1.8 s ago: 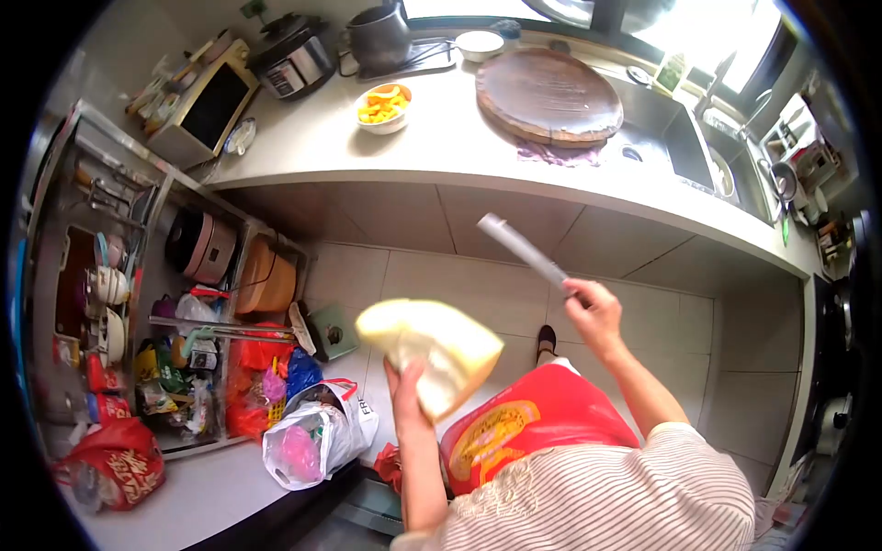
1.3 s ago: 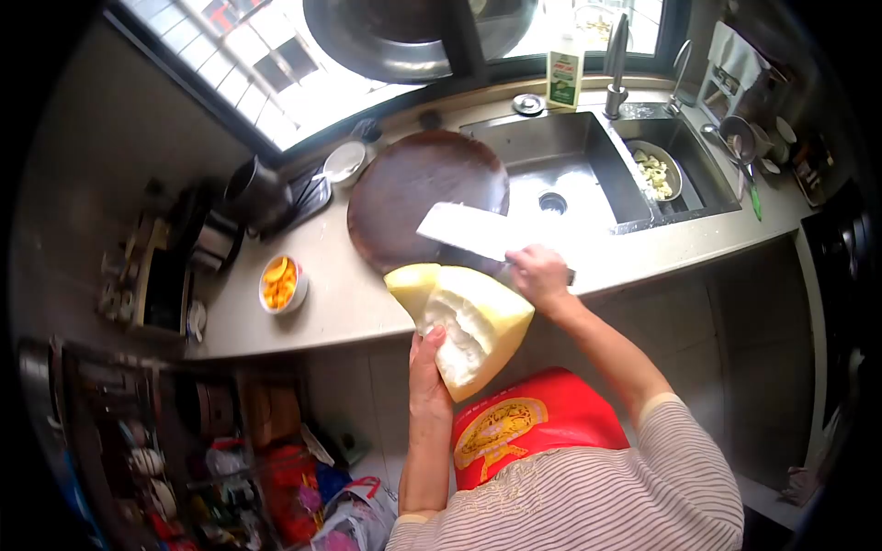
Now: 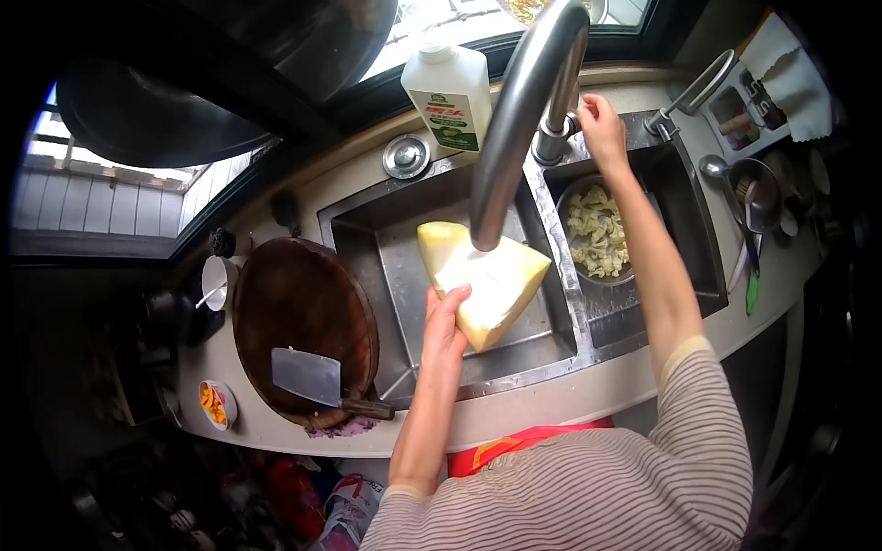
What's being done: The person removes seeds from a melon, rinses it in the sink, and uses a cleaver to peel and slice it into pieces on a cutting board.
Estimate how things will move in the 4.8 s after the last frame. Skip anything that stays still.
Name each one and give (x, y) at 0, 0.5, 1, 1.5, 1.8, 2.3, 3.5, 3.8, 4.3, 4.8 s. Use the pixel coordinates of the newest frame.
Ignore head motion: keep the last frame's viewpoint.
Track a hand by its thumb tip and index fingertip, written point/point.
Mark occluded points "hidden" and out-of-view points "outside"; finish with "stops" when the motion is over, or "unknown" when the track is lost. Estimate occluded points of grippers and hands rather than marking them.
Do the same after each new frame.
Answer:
green-skinned melon wedge: (485, 282) (470, 273) (483, 272) (471, 290) (468, 296) (491, 288) (416, 318) (366, 337) (238, 383) (268, 387)
steel cleaver with wooden handle: (316, 379) (316, 379) (316, 379) (316, 379) (316, 379) (316, 379) (316, 379) (316, 379) (322, 369) (291, 388)
left hand: (468, 289)/(451, 274) (462, 270)/(473, 263) (441, 271)/(472, 264) (454, 292)/(461, 279) (470, 296)/(462, 281) (505, 325)/(488, 292) (403, 333)/(371, 314) (336, 351)/(324, 336) (231, 401)/(230, 388) (247, 408)/(263, 393)
right hand: (579, 100)/(583, 102) (488, 293)/(490, 242) (470, 321)/(465, 298) (485, 278)/(500, 250) (492, 289)/(505, 265) (500, 279)/(513, 260) (562, 100)/(560, 88) (520, 257)/(517, 253) (344, 405)/(323, 376) (322, 436)/(307, 416)

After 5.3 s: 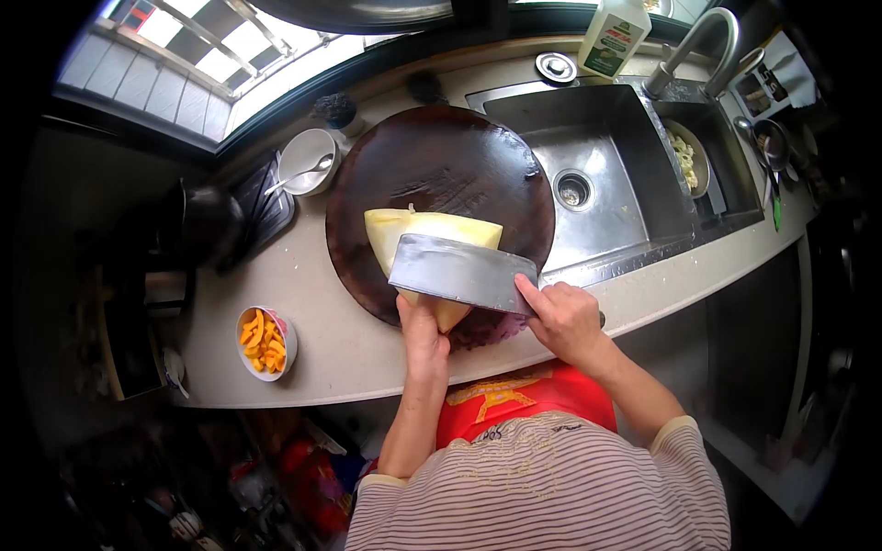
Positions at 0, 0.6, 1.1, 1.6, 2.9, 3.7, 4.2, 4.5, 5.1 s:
green-skinned melon wedge: (430, 241) (424, 258) (433, 258) (437, 259) (429, 264) (438, 287) (426, 301) (426, 301) (436, 305)
steel cleaver with wooden handle: (469, 275) (473, 260) (493, 255) (484, 226) (478, 215) (485, 215) (417, 248) (407, 232) (430, 240)
left hand: (428, 276)/(427, 263) (432, 284)/(417, 269) (442, 286)/(420, 272) (448, 288)/(424, 274) (438, 293)/(417, 282) (418, 309)/(412, 280) (400, 293)/(410, 278) (399, 304)/(410, 276) (409, 321)/(390, 288)
right hand: (535, 314)/(522, 277) (536, 295)/(529, 267) (558, 296)/(558, 286) (557, 261)/(555, 263) (543, 261)/(537, 244) (531, 258)/(527, 244) (482, 288)/(476, 272) (465, 266)/(461, 252) (490, 289)/(490, 270)

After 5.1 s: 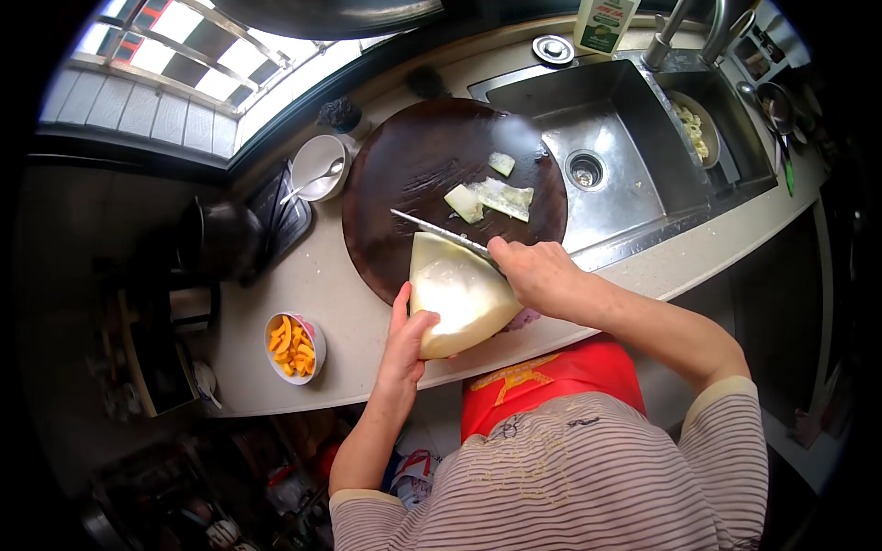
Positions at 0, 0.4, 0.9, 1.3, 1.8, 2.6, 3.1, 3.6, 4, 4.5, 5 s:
green-skinned melon wedge: (458, 296) (457, 300) (426, 280) (428, 269) (435, 251) (463, 265) (456, 270) (442, 276) (394, 247) stops
steel cleaver with wooden handle: (446, 233) (434, 232) (474, 216) (405, 268) (422, 290) (425, 242) (434, 241) (448, 215) (529, 172) (551, 212) (524, 193)
pale melon trimmings: (496, 198) (496, 198) (496, 198) (496, 198) (496, 198) (496, 198) (496, 198) (496, 198) (487, 182) stops
left hand: (432, 313)/(411, 284) (433, 312)/(411, 282) (401, 284)/(377, 270) (405, 277)/(378, 258) (428, 280)/(393, 261) (459, 279)/(430, 266) (453, 281)/(428, 269) (425, 289)/(395, 278) (367, 262)/(351, 264) (492, 288)/(494, 284) (460, 203)/(455, 191)
right hand: (509, 276)/(507, 257) (494, 266)/(487, 248) (507, 248)/(515, 233) (485, 299)/(473, 278) (494, 323)/(484, 300) (494, 299)/(494, 281) (498, 284)/(497, 264) (499, 243)/(493, 230) (555, 225)/(560, 214) (560, 233)/(557, 224) (527, 217)/(532, 211)

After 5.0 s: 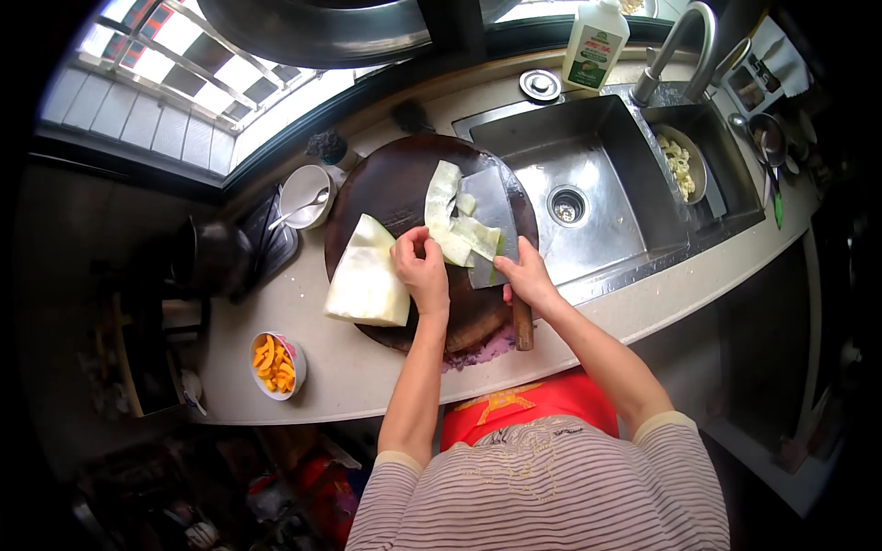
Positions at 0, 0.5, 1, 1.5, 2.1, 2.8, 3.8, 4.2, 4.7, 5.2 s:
green-skinned melon wedge: (367, 277) (367, 277) (367, 277) (367, 277) (367, 277) (367, 277) (367, 277) (372, 279) (370, 269) (363, 254)
steel cleaver with wooden handle: (495, 234) (477, 247) (419, 415) (469, 545) (465, 542) (463, 546) (545, 338) (520, 296) (462, 260) (558, 236)
pale melon trimmings: (458, 223) (443, 224) (415, 439) outside outside hidden hidden hidden hidden hidden
left hand: (431, 243)/(427, 232) (460, 244)/(437, 231) (444, 453)/(421, 464) (471, 548)/(470, 549) outside/(461, 546) (468, 535)/(469, 529) (396, 376)/(370, 370) (341, 291)/(330, 287) (343, 288)/(342, 281) (462, 295)/(420, 285)
right hand: (497, 259)/(503, 252) (478, 272)/(476, 260) (472, 440)/(457, 430) (479, 546)/(479, 542) (468, 541)/(472, 540) (467, 545)/(468, 541) (572, 370)/(568, 363) (539, 340)/(531, 330) (491, 286)/(488, 275) (578, 260)/(575, 257)

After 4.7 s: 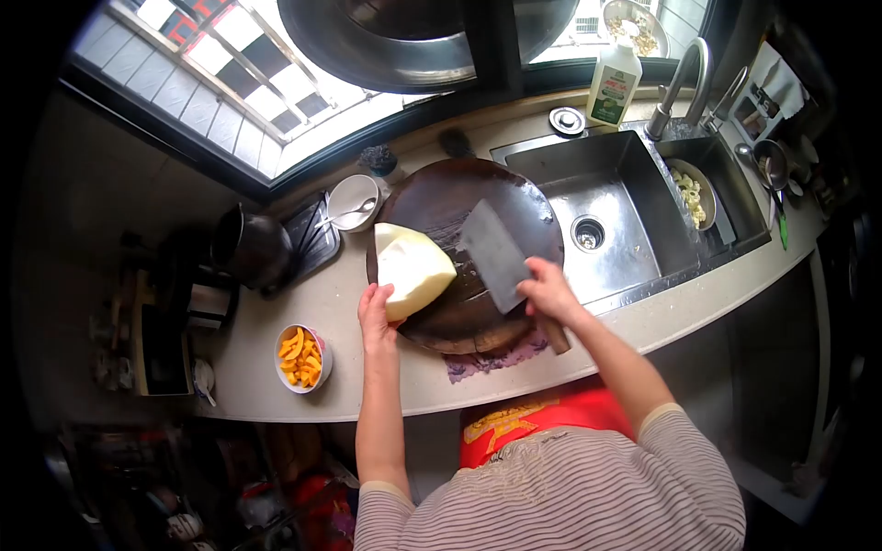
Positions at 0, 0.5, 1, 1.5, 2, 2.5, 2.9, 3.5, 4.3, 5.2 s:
green-skinned melon wedge: (411, 269) (408, 253) (408, 253) (408, 253) (408, 255) (423, 268) (423, 269) (428, 275) (423, 266) (446, 269)
steel cleaver with wooden handle: (499, 260) (582, 248) (602, 251) (650, 234) (534, 229) (420, 250) (414, 256) (414, 250) (423, 283) (508, 231)
curved melon strip: hidden hidden hidden hidden hidden hidden hidden hidden (395, 297) (415, 312)
left hand: (384, 284)/(382, 281) (494, 299)/(456, 286) (569, 220)/(543, 198) (578, 206)/(575, 195) (390, 264)/(368, 263) (425, 289)/(391, 280) (424, 290)/(392, 279) (411, 302)/(402, 296) (411, 309)/(402, 302) (421, 261)/(437, 231)
right hand: (523, 285)/(521, 276) (599, 269)/(596, 268) (620, 274)/(615, 269) (663, 261)/(660, 254) (558, 261)/(551, 251) (459, 287)/(456, 273) (451, 285)/(447, 274) (449, 297)/(451, 283) (451, 302)/(454, 289) (537, 265)/(539, 255)

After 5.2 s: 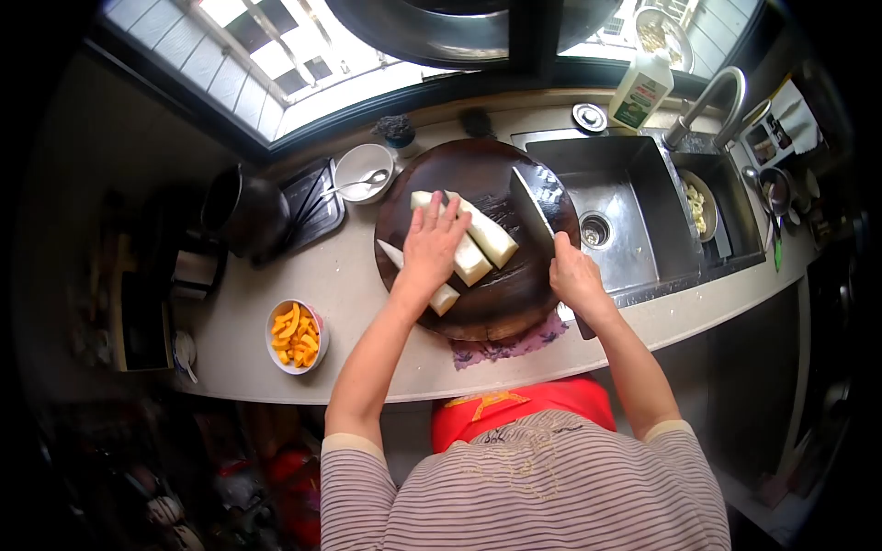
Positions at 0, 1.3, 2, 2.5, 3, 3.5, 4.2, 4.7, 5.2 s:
green-skinned melon wedge: (462, 252) (460, 277) (460, 277) (460, 277) (463, 277) (451, 289) (424, 299) (425, 277) (451, 288)
steel cleaver with wooden handle: (535, 220) (554, 249) (553, 236) (573, 236) (567, 234) (560, 231) (558, 233) (557, 243) (565, 241)
round dark wooden cutting board: (477, 240) (491, 273) stops
tapered melon strip: (487, 231) (504, 261) stops
curved melon strip: (425, 282) (425, 282) (450, 317) (501, 208) (480, 219) stops
left hand: (440, 242)/(462, 212) (371, 280)/(372, 277) (455, 327)/(423, 287) (491, 217)/(511, 188) (488, 284)/(468, 254) (459, 321)/(450, 287) (445, 315)/(439, 288) (449, 306)/(419, 275) (486, 311)/(459, 275)
right hand: (560, 258)/(563, 249) (577, 272)/(578, 260) (574, 285)/(577, 278) (580, 281)/(589, 273) (576, 281)/(584, 274) (573, 283)/(578, 275) (571, 280)/(576, 272) (572, 284)/(576, 275) (580, 284)/(586, 277)

